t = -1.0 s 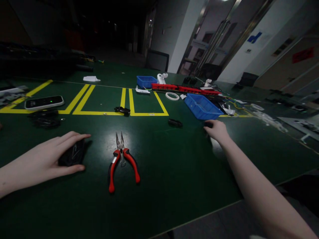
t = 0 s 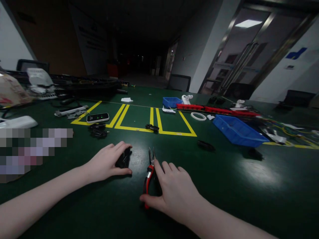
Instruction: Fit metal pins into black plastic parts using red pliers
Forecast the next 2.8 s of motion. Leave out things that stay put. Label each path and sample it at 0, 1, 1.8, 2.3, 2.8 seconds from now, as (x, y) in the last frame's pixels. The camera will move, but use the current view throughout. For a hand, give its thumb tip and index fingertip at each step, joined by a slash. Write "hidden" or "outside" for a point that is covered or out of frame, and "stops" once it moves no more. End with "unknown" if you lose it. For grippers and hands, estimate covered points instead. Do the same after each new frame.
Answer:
red-handled needle-nose pliers: (151, 174) (168, 168) (165, 175) (164, 175) (162, 175)
black plastic part: (124, 158) (122, 172) (126, 178) stops
left hand: (133, 169)/(133, 147) (125, 193)/(134, 163) (135, 203)/(137, 166) (134, 203)/(137, 166) (135, 200)/(137, 164)
right hand: (140, 196)/(152, 162) (167, 170)/(161, 158) (162, 175)/(157, 164) stops

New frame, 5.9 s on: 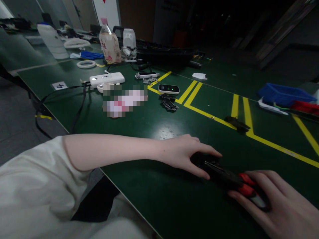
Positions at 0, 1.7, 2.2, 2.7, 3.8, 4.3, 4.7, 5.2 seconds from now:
red-handled needle-nose pliers: (244, 185) hidden hidden hidden (234, 167) (229, 169) (230, 168) (233, 166)
black plastic part: (205, 163) (209, 168) (209, 170) (207, 168) (202, 163) stops
left hand: (208, 181)/(221, 157) (203, 164)/(207, 167) (203, 164)/(207, 164) (208, 175)/(218, 156) (205, 175)/(212, 164) (202, 174)/(213, 163) (204, 176)/(213, 164) (209, 178)/(210, 165)

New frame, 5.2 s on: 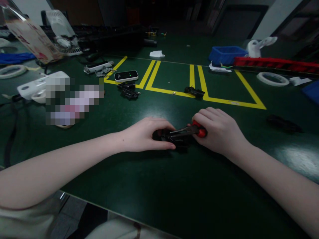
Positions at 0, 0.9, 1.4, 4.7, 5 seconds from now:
red-handled needle-nose pliers: (196, 129) (195, 131) (194, 131) hidden (206, 119)
left hand: (175, 148)/(176, 136) (175, 148)/(182, 134) (173, 148)/(182, 134) (171, 151)/(172, 135) (170, 144)/(173, 131)

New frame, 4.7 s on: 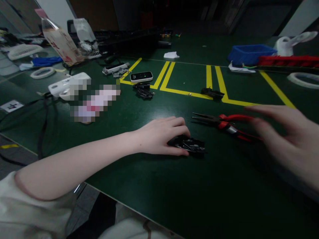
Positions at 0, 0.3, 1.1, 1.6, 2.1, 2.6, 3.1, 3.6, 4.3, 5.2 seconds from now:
red-handled needle-nose pliers: hidden (226, 123) (225, 140) (222, 140) (222, 141) (220, 141) (221, 142) (220, 143) (227, 141) (220, 144)
black plastic part: (189, 145) (190, 139) (183, 137) (183, 138) (182, 138) (178, 135) (174, 134) (173, 137) stops
left hand: (188, 154)/(188, 138) (187, 147)/(190, 133) (183, 146)/(186, 135) (182, 146)/(186, 135) (182, 146)/(187, 134) (187, 149)/(177, 134) (188, 151)/(176, 128) (181, 150)/(187, 131) (186, 157)/(170, 135) (188, 150)/(168, 142)

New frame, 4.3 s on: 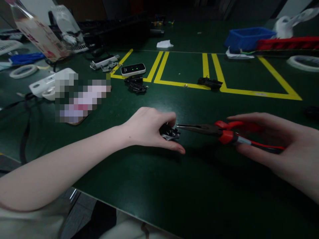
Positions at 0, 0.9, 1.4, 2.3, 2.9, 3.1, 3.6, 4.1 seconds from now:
red-handled needle-nose pliers: (227, 133) (220, 136) (220, 136) (224, 135) (225, 135) (225, 135) (225, 137) (223, 137)
left hand: (184, 153)/(167, 130) (186, 145)/(165, 139) (186, 144)/(166, 139) (186, 145)/(166, 139) stops

